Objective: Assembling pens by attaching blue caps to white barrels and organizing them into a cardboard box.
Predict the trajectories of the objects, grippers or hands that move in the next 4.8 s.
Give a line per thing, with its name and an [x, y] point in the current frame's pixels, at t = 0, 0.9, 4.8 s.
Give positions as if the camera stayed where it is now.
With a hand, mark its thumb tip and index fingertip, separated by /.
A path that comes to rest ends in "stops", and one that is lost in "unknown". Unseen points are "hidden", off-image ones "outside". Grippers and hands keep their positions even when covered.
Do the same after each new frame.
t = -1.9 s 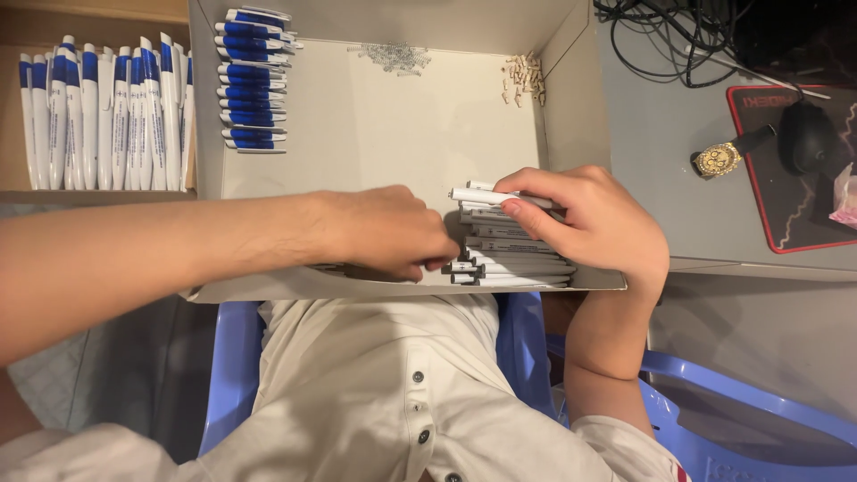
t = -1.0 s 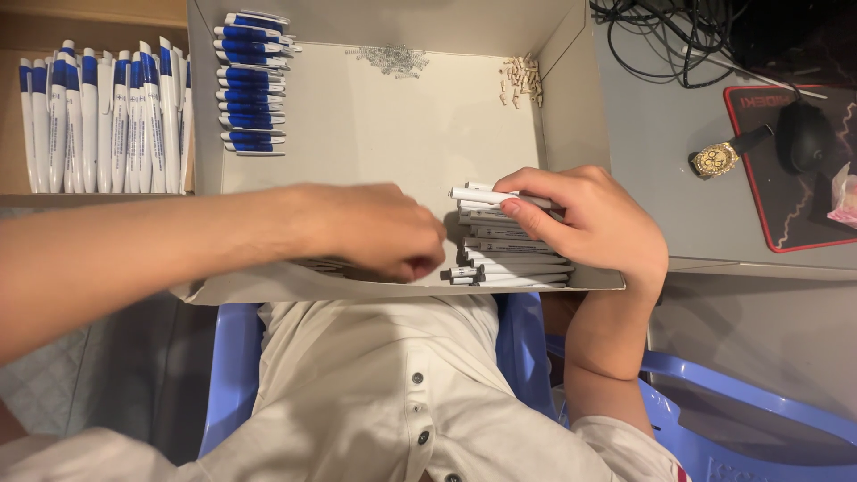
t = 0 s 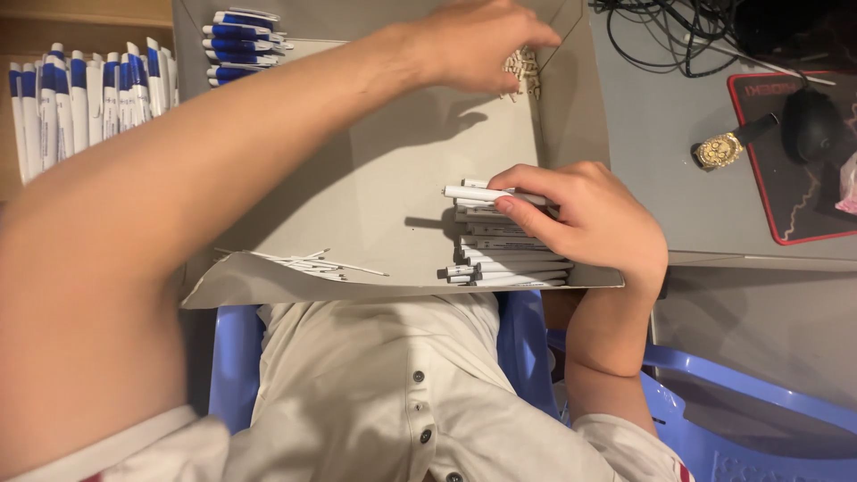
left hand: [511, 83]/[554, 41] [432, 196]/[404, 192] unknown
right hand: [502, 201]/[493, 196] [498, 206]/[493, 205] [507, 222]/[499, 232]

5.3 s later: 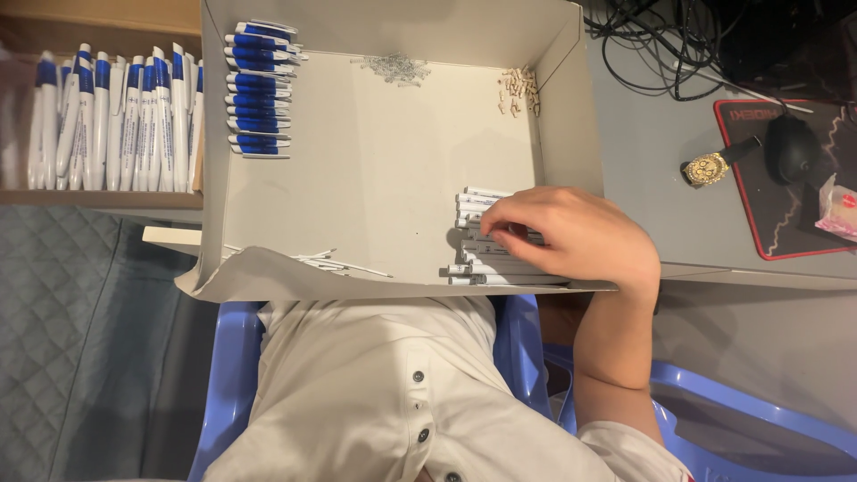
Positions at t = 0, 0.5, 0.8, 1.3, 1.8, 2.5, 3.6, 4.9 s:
white printed pen barrel: hidden [181, 64] [443, 195] [449, 218] [451, 204] [460, 204] stops
blue pen cap with white clip: hidden hidden hidden [380, 220] [380, 200] [389, 202] [391, 213] [388, 209]
right hand: [499, 232]/[495, 239] [495, 230]/[486, 220] [491, 242]/[482, 211] [501, 219]/[508, 242] [497, 216]/[508, 237] [509, 201]/[533, 239] [510, 206]/[545, 236] [504, 213]/[514, 227]

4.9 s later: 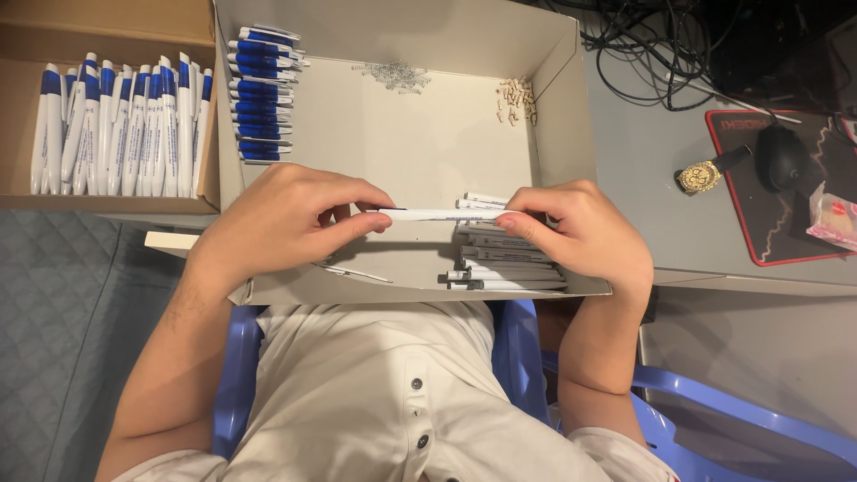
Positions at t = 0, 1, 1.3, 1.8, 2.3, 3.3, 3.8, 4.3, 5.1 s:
left hand: [383, 225]/[390, 211] [382, 227]/[392, 212] [383, 223]/[392, 219] [384, 245]/[396, 206] [384, 229]/[391, 211] [383, 225]/[396, 206] [379, 217]/[393, 204] stops
right hand: [503, 219]/[512, 233] [506, 213]/[513, 242] [501, 220]/[508, 234] [505, 213]/[511, 241] [501, 220]/[506, 234] [502, 217]/[506, 231] [512, 205]/[521, 236] [509, 213]/[508, 217] [503, 218]/[515, 210]

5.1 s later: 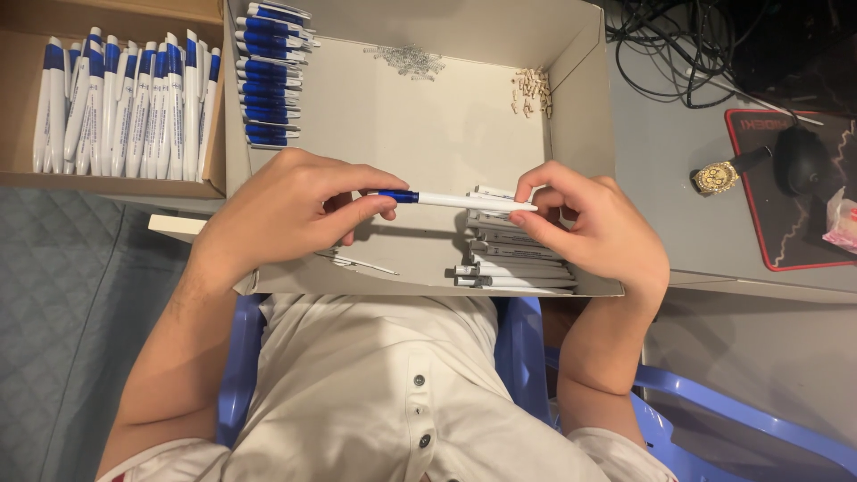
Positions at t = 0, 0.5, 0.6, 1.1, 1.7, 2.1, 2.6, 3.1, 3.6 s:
blue pen cap with white clip: [399, 195] [400, 197] [399, 197] [401, 197] [401, 197] [401, 198] [402, 196] [403, 197] [391, 173]
left hand: [385, 204]/[405, 196] [386, 204]/[405, 196] [386, 205]/[405, 196] [385, 203]/[405, 196] [385, 203]/[405, 196] [385, 204]/[405, 197] [386, 203]/[405, 202] [386, 203]/[405, 199] [376, 180]/[396, 168]
right hand: [516, 214]/[528, 205] [522, 206]/[523, 219] [520, 210]/[525, 214] [520, 210]/[511, 205] [514, 214]/[516, 203] [519, 212]/[512, 211] [515, 213]/[511, 203] [518, 208]/[517, 210] [523, 204]/[521, 204]

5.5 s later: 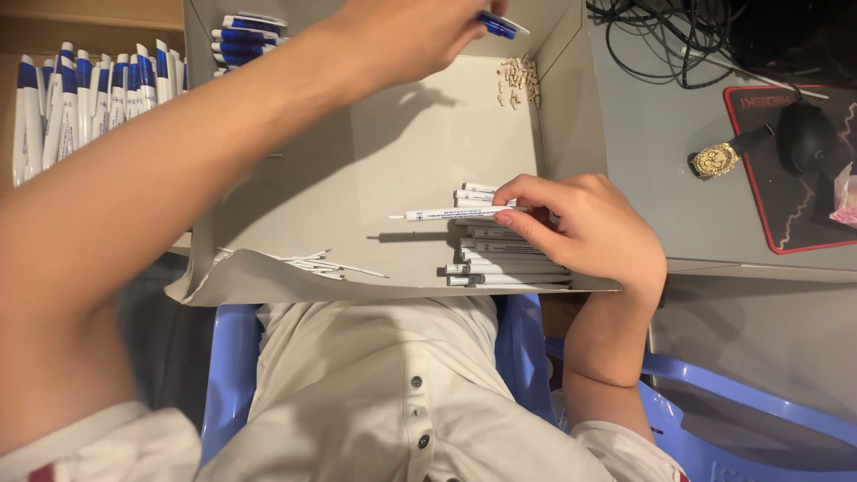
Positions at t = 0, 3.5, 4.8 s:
white printed pen barrel: [462, 213] [468, 204] [490, 198]
blue pen cap with white clip: [498, 25] hidden [239, 7]
thin white ink refill: [396, 217] [402, 209] [440, 188]
left hand: [478, 26]/[487, 22] [298, 50]/[284, 37] [387, 178]/[378, 187]

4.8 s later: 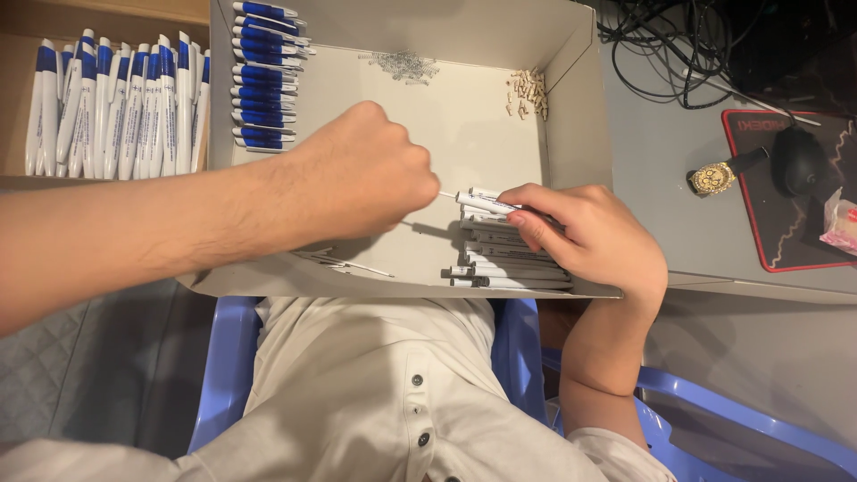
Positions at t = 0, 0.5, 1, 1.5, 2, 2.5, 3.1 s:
thin white ink refill: [447, 194] [429, 191] [377, 200] hidden hidden hidden hidden
left hand: [396, 181]/[387, 190] [352, 174]/[347, 183] [310, 176]/[306, 185] [274, 214]/[266, 217] [408, 225]/[390, 197] [433, 206]/[424, 200] [386, 174]/[384, 168]

